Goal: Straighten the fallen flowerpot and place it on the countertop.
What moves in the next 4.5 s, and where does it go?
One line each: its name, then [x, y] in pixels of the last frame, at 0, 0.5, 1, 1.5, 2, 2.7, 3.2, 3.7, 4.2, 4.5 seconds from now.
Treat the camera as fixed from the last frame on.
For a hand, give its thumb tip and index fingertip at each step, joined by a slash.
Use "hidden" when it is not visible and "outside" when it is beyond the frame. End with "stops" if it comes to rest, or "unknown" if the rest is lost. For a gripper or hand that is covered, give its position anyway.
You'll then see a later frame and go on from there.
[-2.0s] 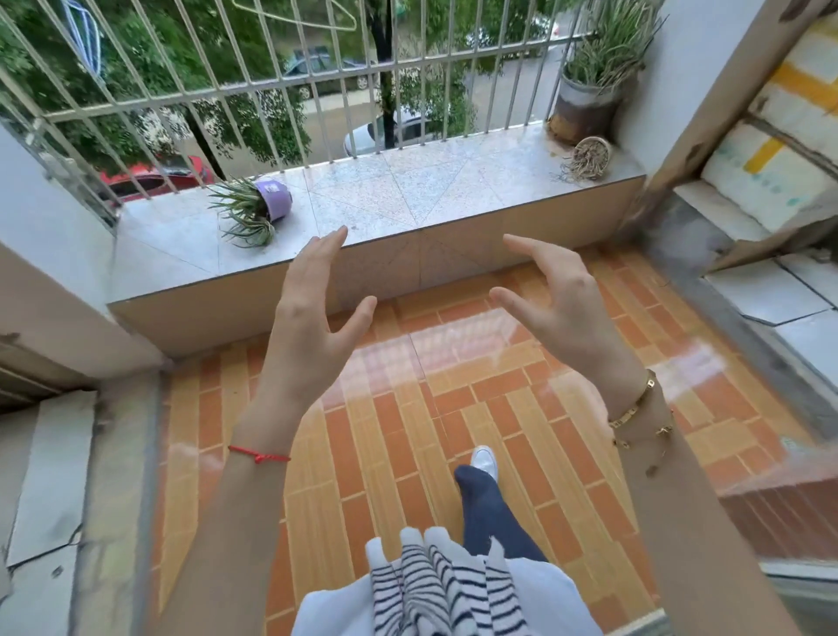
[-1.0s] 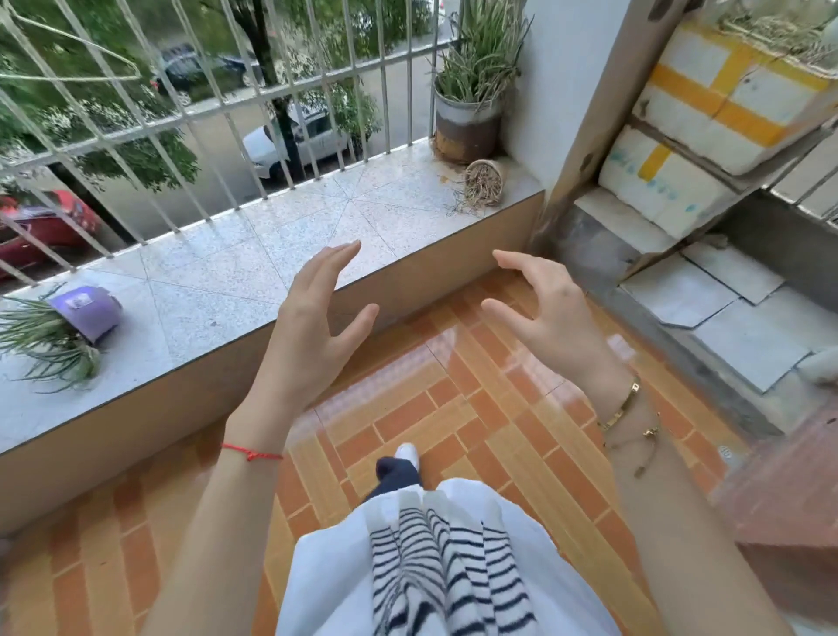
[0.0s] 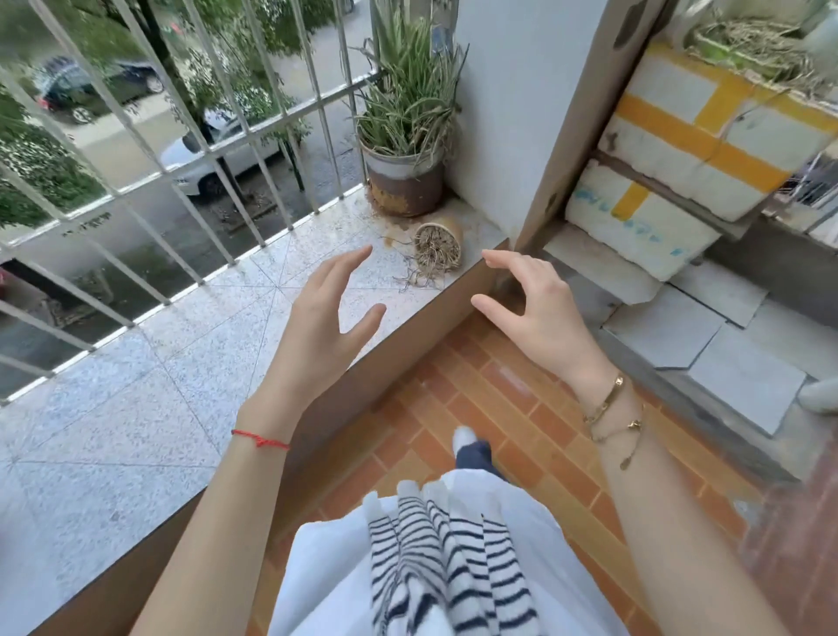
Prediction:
small tan flowerpot with dried plant: [439, 244] [439, 244] [439, 244] [439, 244] [437, 241] [440, 246] [435, 241] [415, 243] stops
left hand: [380, 305]/[370, 248] [431, 187]/[420, 156] [425, 168]/[416, 160] [410, 207]/[407, 209] [408, 239]/[402, 238] [416, 242]/[416, 245] [411, 228]/[409, 231] [392, 237]/[394, 239] stops
right hand: [477, 296]/[484, 255] [484, 181]/[483, 162] [476, 150]/[472, 144] [462, 178]/[461, 180] [444, 226]/[445, 221] [448, 224]/[453, 224] [447, 211]/[453, 214] [420, 213]/[424, 213] [430, 216]/[429, 218] [435, 222]/[434, 226]

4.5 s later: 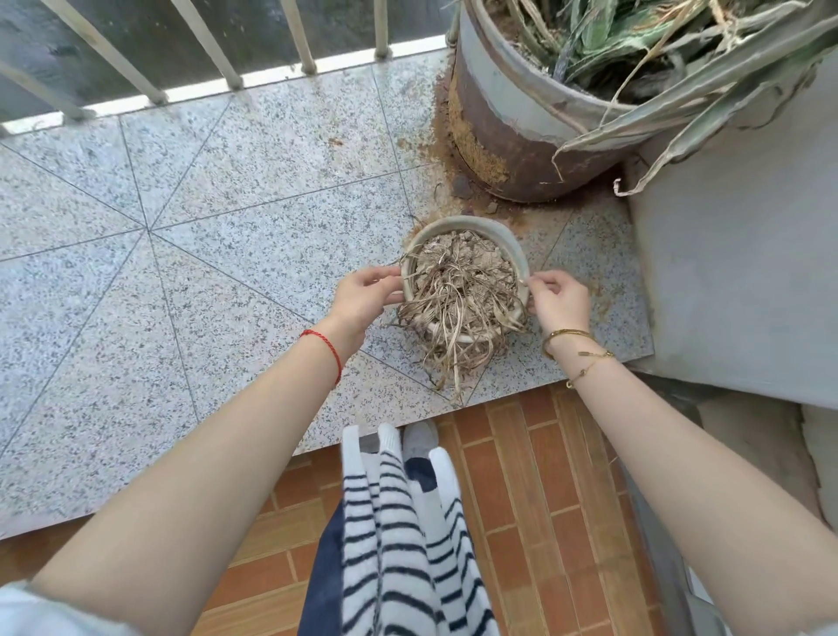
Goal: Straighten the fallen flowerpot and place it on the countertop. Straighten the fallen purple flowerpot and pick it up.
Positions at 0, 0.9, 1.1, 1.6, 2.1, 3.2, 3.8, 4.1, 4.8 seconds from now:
small tan flowerpot with dried plant: [465, 281] [389, 208] [365, 180] [333, 154] [330, 152] [329, 145] stops
left hand: [405, 286]/[408, 278] [316, 199]/[320, 186] [291, 173]/[297, 159] [256, 147]/[258, 133] [254, 154]/[248, 133] [187, 122]/[165, 94] unknown
right hand: [531, 280]/[527, 279] [452, 205]/[446, 203] [426, 175]/[419, 169] [383, 133]/[374, 131] [374, 129]/[377, 119] [325, 113]/[343, 88] unknown

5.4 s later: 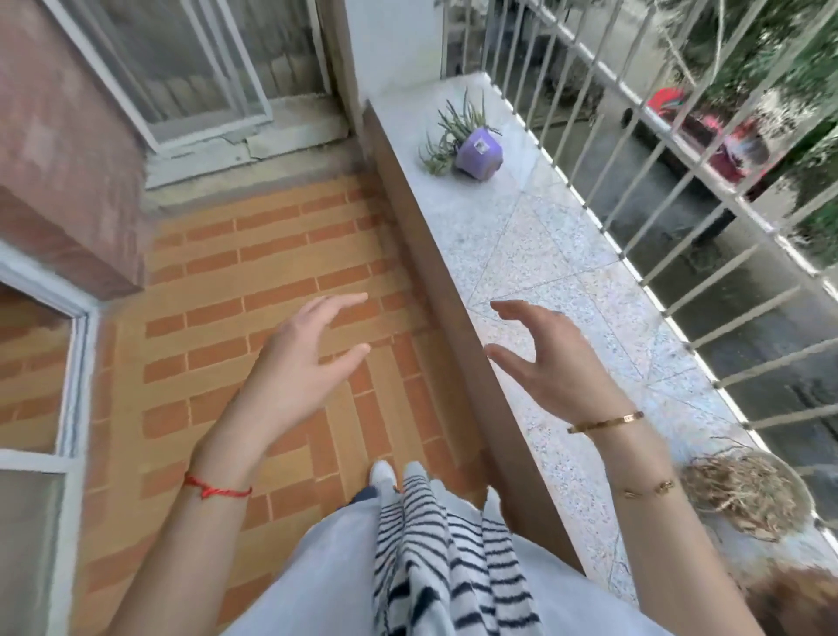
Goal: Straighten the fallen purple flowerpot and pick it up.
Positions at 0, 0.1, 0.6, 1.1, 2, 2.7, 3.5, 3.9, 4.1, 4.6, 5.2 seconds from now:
left hand: [366, 348]/[369, 300] [338, 314]/[341, 269] [262, 213]/[262, 176] [280, 103]/[279, 77] outside outside outside [432, 48]/[441, 54] [441, 70]/[446, 76] [437, 108]/[440, 114] [434, 118]/[441, 118]
right hand: [487, 346]/[491, 304] [452, 315]/[458, 277] [367, 214]/[376, 189] [363, 99]/[368, 86] outside outside [430, 12]/[440, 16] [449, 56]/[456, 64] [456, 85]/[461, 94] [468, 135]/[477, 139] [472, 136]/[483, 136]

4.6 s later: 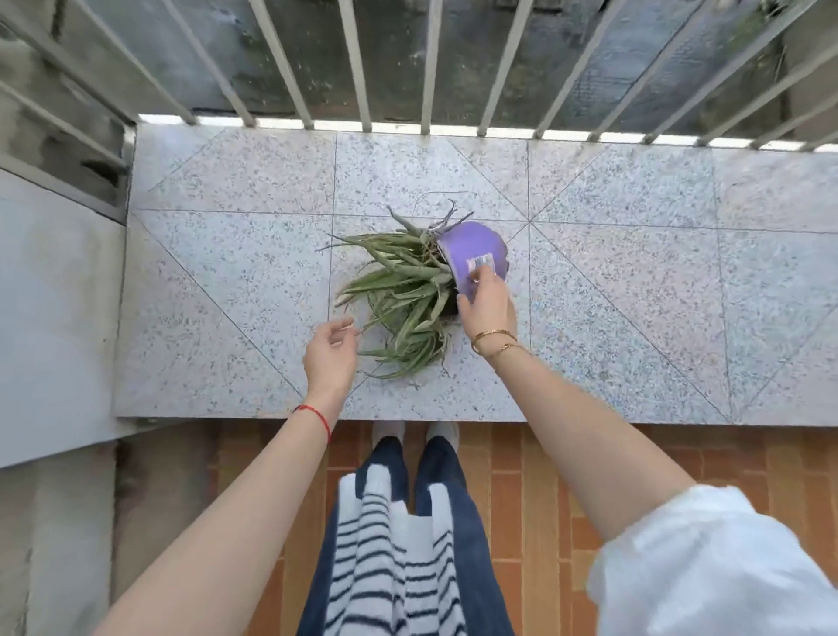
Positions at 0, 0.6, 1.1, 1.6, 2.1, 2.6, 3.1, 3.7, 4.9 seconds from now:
purple flowerpot with aloe: [469, 260] [469, 257] [469, 255] [490, 255] [513, 266] [517, 267] [513, 260] [512, 273] [519, 280]
left hand: [348, 331]/[352, 323] [358, 340]/[363, 324] [355, 349]/[359, 328] [308, 310]/[318, 276] [376, 279]/[383, 267] [445, 238]/[455, 238] [471, 216]/[487, 238] [453, 249]/[462, 265] [477, 271]/[479, 271]
right hand: [464, 295]/[474, 278] [458, 283]/[469, 259] [469, 284]/[470, 264] [518, 278]/[528, 263] [548, 297]/[553, 292] [566, 309]/[555, 296] [549, 312]/[549, 310] [557, 310]/[555, 311] [564, 310]/[573, 305]

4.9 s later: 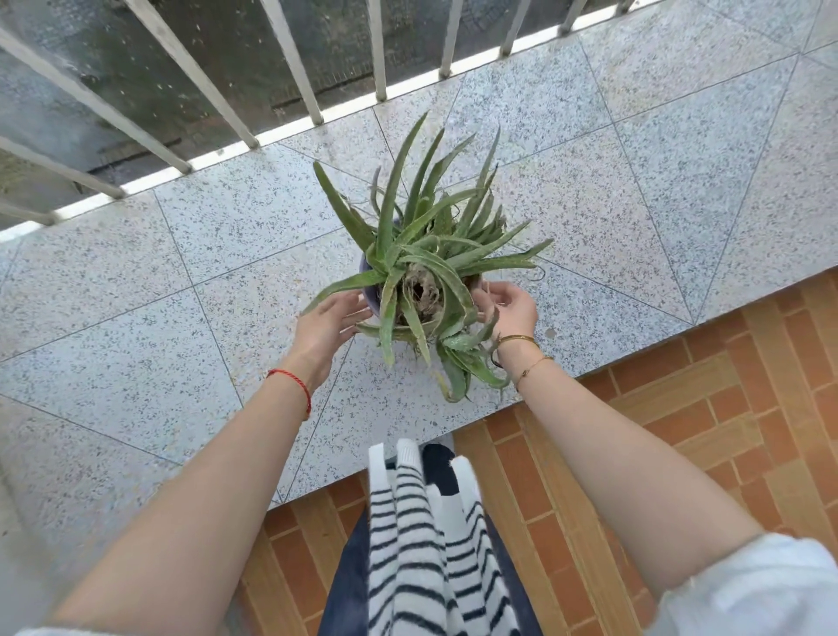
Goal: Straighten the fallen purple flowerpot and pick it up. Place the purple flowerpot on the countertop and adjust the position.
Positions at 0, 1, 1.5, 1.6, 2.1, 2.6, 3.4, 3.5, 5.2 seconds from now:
purple flowerpot with aloe: [419, 278] [420, 282] [427, 322] [436, 330] [536, 440] outside outside outside outside
left hand: [358, 299]/[364, 296] [371, 290]/[364, 291] [369, 329]/[380, 321] [376, 341]/[375, 335] [472, 434]/[469, 420] outside outside outside outside
right hand: [473, 296]/[479, 291] [476, 293]/[480, 288] [480, 330]/[483, 331] [498, 343]/[493, 342] [606, 481]/[584, 474] outside outside outside outside

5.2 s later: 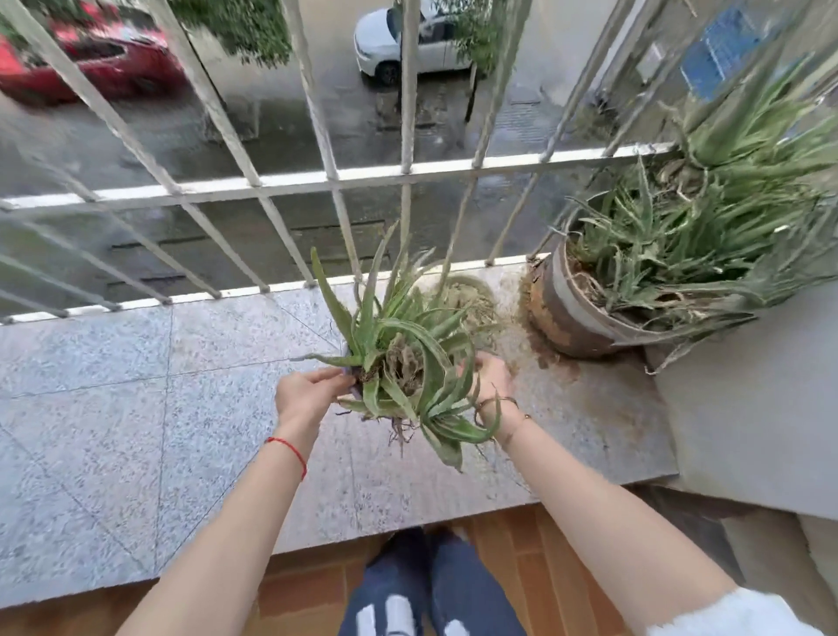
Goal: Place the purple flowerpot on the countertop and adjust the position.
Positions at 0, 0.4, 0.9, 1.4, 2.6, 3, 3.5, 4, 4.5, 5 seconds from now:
small tan flowerpot with dried plant: [463, 309] [463, 309] [463, 309] [463, 309] [477, 315] stops
purple flowerpot with aloe: [403, 367] [394, 329] stops
left hand: [354, 386]/[345, 379] [357, 343]/[349, 340] [356, 331]/[349, 330] [354, 391]/[358, 394] [494, 366]/[459, 350] [476, 346]/[452, 333] [478, 344]/[449, 336] [433, 425]/[430, 423] [345, 350]/[346, 337] [341, 340]/[355, 330]
right hand: [469, 368]/[462, 369] [437, 329]/[438, 323] [425, 323]/[430, 321] [491, 307]/[491, 313] [507, 311]/[509, 315] [510, 317]/[513, 317] [516, 315]/[520, 316] [480, 325]/[474, 333] [434, 316]/[437, 325] [428, 320]/[430, 327]

